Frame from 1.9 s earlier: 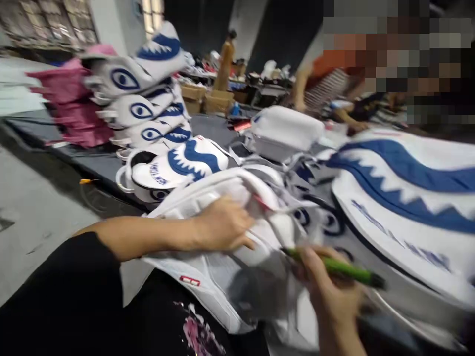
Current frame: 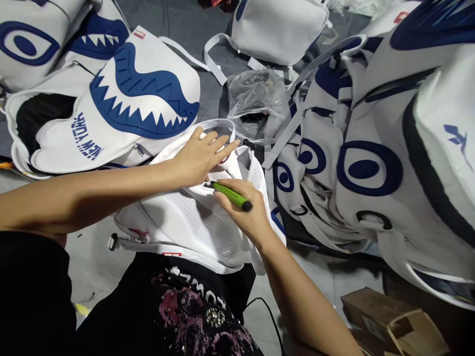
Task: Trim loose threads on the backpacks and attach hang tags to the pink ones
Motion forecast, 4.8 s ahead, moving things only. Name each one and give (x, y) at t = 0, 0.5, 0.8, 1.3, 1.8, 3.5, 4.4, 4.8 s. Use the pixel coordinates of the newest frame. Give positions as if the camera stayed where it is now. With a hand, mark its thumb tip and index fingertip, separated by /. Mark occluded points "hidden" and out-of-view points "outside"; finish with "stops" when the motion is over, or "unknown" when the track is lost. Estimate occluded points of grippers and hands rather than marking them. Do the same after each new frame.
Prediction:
green pen-shaped thread trimmer: (230, 195) (231, 199) (232, 199) (221, 194) (221, 192) hidden (203, 194) (193, 190)
white shark-print backpack: (199, 210) (194, 207) (194, 204) (196, 203) (195, 202) (191, 218) (205, 217) (205, 216)
left hand: (212, 173)/(241, 143) (217, 169)/(242, 141) (213, 169)/(240, 142) (210, 174)/(238, 141) (209, 173)/(236, 142) (181, 174)/(220, 140) (178, 165)/(208, 131) (175, 165)/(207, 130)

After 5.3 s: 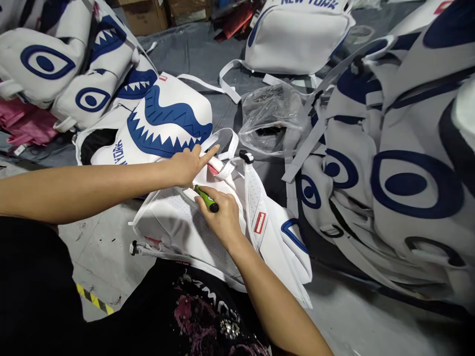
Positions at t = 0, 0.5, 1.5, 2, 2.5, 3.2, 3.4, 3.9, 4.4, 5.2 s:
green pen-shaped thread trimmer: (206, 199) (206, 200) (202, 192) (208, 195) (214, 199) (200, 196) (201, 196) (198, 194) (199, 189) hidden
white shark-print backpack: (217, 225) (218, 225) (194, 214) (212, 160) (193, 203) (214, 223) (216, 223) (213, 220) (210, 219) (224, 195)
left hand: (191, 187)/(216, 146) (188, 178)/(216, 149) (189, 186)/(217, 150) (220, 176)/(227, 150) (193, 181)/(217, 150) (188, 176)/(214, 152) (189, 176)/(215, 152) (188, 174)/(214, 152) (187, 173)/(212, 153) (185, 183)/(215, 159)
right hand: (197, 198)/(197, 189) (196, 200)/(194, 190) (194, 190)/(189, 185) (175, 170)/(157, 155) (202, 193)/(197, 188) (194, 194)/(189, 185) (195, 195)/(191, 187) (193, 193)/(189, 187) (191, 190)/(188, 183) (271, 126)/(267, 119)

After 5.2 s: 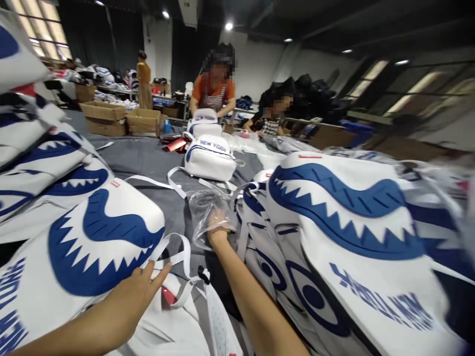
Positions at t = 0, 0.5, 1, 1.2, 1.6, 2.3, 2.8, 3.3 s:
green pen-shaped thread trimmer: hidden hidden hidden (230, 233) (254, 280) outside (173, 324) (153, 326)
white shark-print backpack: (182, 326) (185, 321) (182, 328) (170, 349) outside outside outside outside
small dark tag: hidden hidden hidden hidden (225, 261) outside (155, 327) hidden
left hand: (127, 319)/(169, 265) (124, 316)/(167, 265) (134, 317)/(168, 263) (132, 306)/(169, 262) (154, 289)/(164, 259) outside outside/(140, 349) (116, 350)/(111, 305)
right hand: (213, 222)/(209, 215) (218, 209)/(216, 204) (214, 220)/(211, 218) (210, 230)/(208, 228) (237, 269)/(232, 269) outside (169, 331)/(163, 326) (155, 328)/(154, 331)

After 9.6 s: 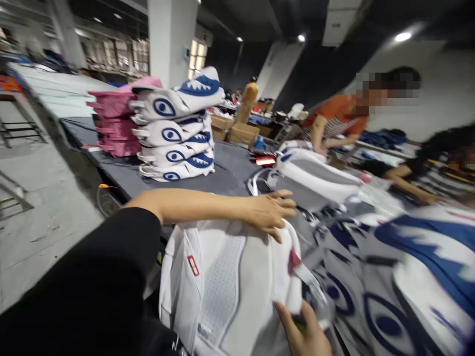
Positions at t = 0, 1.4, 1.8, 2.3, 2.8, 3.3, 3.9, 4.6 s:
green pen-shaped thread trimmer: hidden (302, 330) (297, 319) (302, 318) (301, 313) (303, 308) (311, 338) (259, 297)
white shark-print backpack: (234, 282) (222, 243) (221, 240) (219, 237) (220, 241) (220, 275) (219, 284) (219, 290)
left hand: (275, 239)/(267, 227) (263, 287)/(262, 281) (268, 288)/(261, 283) (264, 286)/(259, 284) (264, 286)/(260, 284) (261, 289)/(262, 283) (252, 279)/(255, 265) (236, 258)/(235, 249)

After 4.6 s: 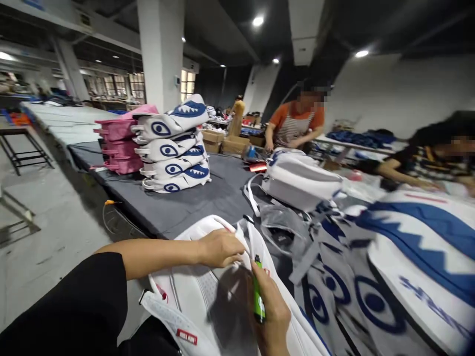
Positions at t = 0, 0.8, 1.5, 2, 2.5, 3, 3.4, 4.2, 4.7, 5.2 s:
green pen-shaped thread trimmer: (258, 291) (228, 278) (254, 291) (247, 284) (248, 282) (251, 285) (249, 279) (247, 278) (245, 277) (243, 275)
white shark-print backpack: (223, 292) (222, 311) (226, 297) (220, 293) (218, 287) (215, 284) (218, 282) (218, 280) (225, 286) (222, 287)
left hand: (236, 260)/(235, 251) (230, 255)/(245, 229) (232, 258)/(254, 238) (233, 258)/(252, 240) (237, 260)/(253, 239) (241, 261)/(269, 243) (243, 266)/(264, 238) (243, 264)/(263, 239) (237, 257)/(255, 233) (236, 256)/(253, 235)
right hand: (253, 285)/(254, 264) (225, 276)/(221, 264) (241, 284)/(248, 269) (241, 278)/(237, 271) (241, 280)/(235, 271) (245, 282)/(239, 273) (243, 280)/(237, 273) (242, 276)/(237, 269) (237, 270)/(235, 266) (236, 267)/(234, 266)

